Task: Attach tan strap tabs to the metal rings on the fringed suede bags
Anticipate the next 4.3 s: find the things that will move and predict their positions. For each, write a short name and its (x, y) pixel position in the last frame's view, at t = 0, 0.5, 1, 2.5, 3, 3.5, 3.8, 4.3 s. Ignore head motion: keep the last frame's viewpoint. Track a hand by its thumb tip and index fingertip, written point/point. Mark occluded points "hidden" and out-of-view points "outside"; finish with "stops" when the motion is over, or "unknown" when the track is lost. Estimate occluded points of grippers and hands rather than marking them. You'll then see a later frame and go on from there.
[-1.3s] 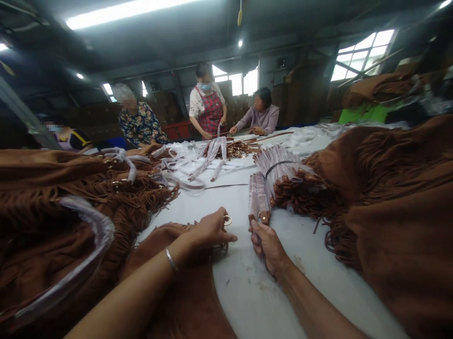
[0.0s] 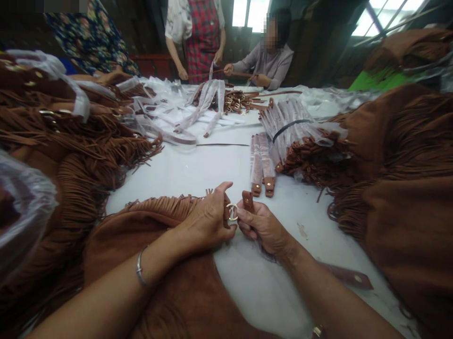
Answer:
fringed brown suede bag: (173, 287) (172, 294) (175, 295) (182, 214) (171, 222) (160, 231) (178, 290) (174, 293)
tan strap in plastic wrap: (271, 257) (273, 262) (275, 264) (258, 208) (253, 203) (276, 233) (293, 255) (301, 259)
left hand: (231, 221)/(233, 185) (234, 228)/(237, 195) (237, 231)/(237, 200) (238, 217)/(236, 217) unknown
right hand: (236, 210)/(239, 216) (239, 213)/(243, 221) (241, 211)/(245, 219) (249, 214)/(248, 223) (256, 214)/(254, 222) unknown

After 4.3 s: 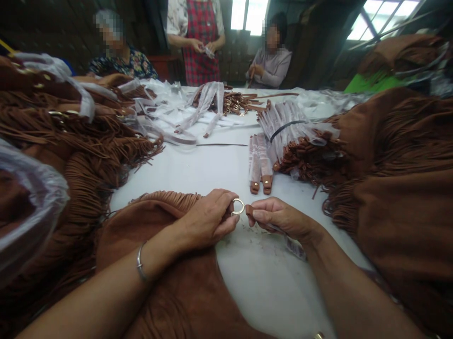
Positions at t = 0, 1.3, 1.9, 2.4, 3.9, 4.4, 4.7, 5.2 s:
fringed brown suede bag: (177, 282) (169, 211) (174, 262) (178, 279) (175, 288) (177, 284) (175, 285) (177, 281)
tan strap in plastic wrap: (296, 249) (253, 204) (289, 259) (307, 251) (291, 253) (290, 255) (290, 256) (292, 262)
left hand: (235, 217)/(241, 202) (244, 224)/(243, 210) (241, 216)/(243, 206) (236, 211)/(238, 205) (237, 218)/(241, 210) (233, 217)/(241, 205) (232, 217)/(239, 208) (235, 221)/(241, 216)
right hand: (253, 211)/(251, 224) (246, 214)/(248, 220) (240, 196)/(245, 206) (253, 199)/(248, 220) (240, 218)/(251, 227) (240, 221)/(250, 231) (238, 220)/(249, 231) (240, 213)/(253, 223)

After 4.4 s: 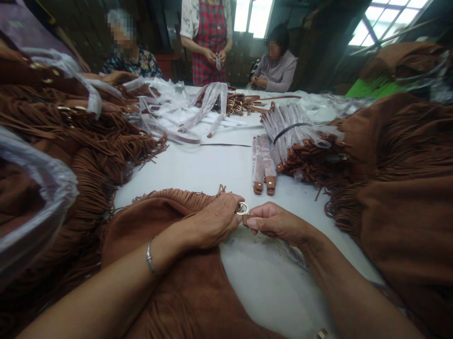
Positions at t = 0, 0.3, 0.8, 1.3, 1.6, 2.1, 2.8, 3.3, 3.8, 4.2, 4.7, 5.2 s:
fringed brown suede bag: (184, 282) (182, 283) (184, 279) (182, 284) (185, 295) (183, 287) (165, 215) (169, 214) (162, 229) (169, 238) (175, 328) (175, 328)
tan strap in plastic wrap: (297, 256) (297, 257) (299, 262) (304, 263) (295, 259) (299, 257) (270, 238) (282, 244) (321, 258) (314, 261) (328, 247) (313, 252)
left hand: (239, 217)/(247, 206) (238, 217)/(244, 208) (241, 222)/(247, 216) (245, 227)/(239, 224) (246, 244)/(243, 237) (251, 242)/(249, 231) (252, 228)/(246, 220) (247, 229)/(248, 223) (257, 227)/(249, 225) (261, 198)/(259, 182) (309, 298)/(286, 304) (322, 287)/(285, 277)
right hand: (246, 221)/(255, 231) (245, 220)/(255, 231) (247, 213)/(258, 224) (247, 218)/(261, 228) (252, 231)/(259, 235) (253, 224)/(260, 230) (257, 222)/(260, 227) (260, 231)/(265, 232) (302, 249)/(299, 244) (310, 242)/(304, 242) (322, 209)/(322, 220) (303, 217)/(302, 223)

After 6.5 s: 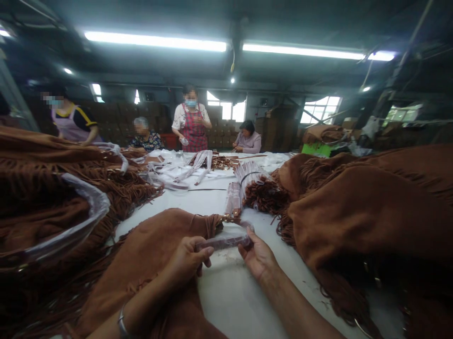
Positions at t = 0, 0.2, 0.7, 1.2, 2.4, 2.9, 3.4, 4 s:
fringed brown suede bag: (152, 268) (152, 268) (152, 268) (152, 268) (152, 268) (152, 268) (153, 274) (152, 259)
tan strap in plastic wrap: (242, 241) (240, 237) (248, 235) (243, 238) (257, 256) (258, 247) (263, 245) (232, 233)
left hand: (217, 247)/(209, 257) (216, 240)/(210, 253) (216, 238)/(211, 252) (225, 252)/(219, 264) (234, 279)/(232, 282) (222, 261)/(218, 257) (242, 326)/(243, 325) (223, 270)/(209, 272)
right hand: (247, 226)/(247, 227) (245, 224)/(239, 227) (228, 235)/(231, 238) (221, 244)/(222, 248) (202, 294)/(205, 258) (226, 261)/(231, 269) (230, 255)/(235, 260) (234, 246)/(236, 259)

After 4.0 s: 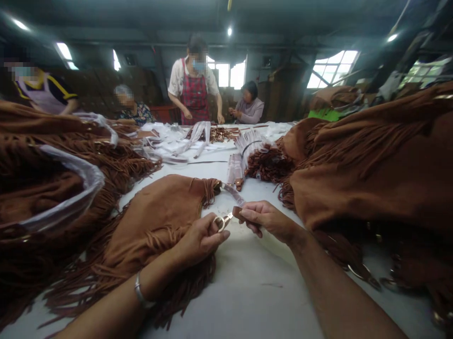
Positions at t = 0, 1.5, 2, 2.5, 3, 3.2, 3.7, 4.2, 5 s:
tan strap in plastic wrap: (239, 200) (225, 204) (227, 208) (231, 211) (223, 208) (225, 214) (223, 208) (222, 207) (220, 212)
left hand: (231, 234)/(218, 236) (228, 237)/(213, 225) (229, 244)/(225, 226) (225, 246)/(218, 242) (222, 253)/(223, 217) (220, 259)/(220, 210) (226, 250)/(214, 245) (225, 237)/(217, 233) (224, 261)/(218, 248)
right hand: (242, 212)/(244, 224) (222, 232)/(227, 234) (222, 236)/(231, 239) (222, 236)/(230, 239) (217, 225)/(225, 241) (214, 237)/(224, 247) (219, 227)/(227, 239) (222, 217)/(225, 230) (216, 235)/(225, 241)

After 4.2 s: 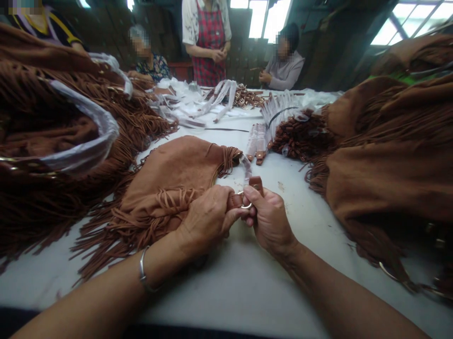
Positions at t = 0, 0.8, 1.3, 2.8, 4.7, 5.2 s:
fringed brown suede bag: (173, 186) (169, 189) (167, 186) (168, 184) (140, 180) (172, 195)
tan strap in plastic wrap: (248, 174) (243, 180) (243, 178) (237, 179) hidden hidden
left hand: (245, 207)/(236, 202) (240, 230)/(235, 216) (234, 229)/(231, 212) (225, 218)/(225, 207) (195, 202)/(206, 169) unknown
right hand: (246, 186)/(247, 200) (236, 204)/(245, 211) (233, 202)/(241, 214) (237, 195)/(236, 211) unknown

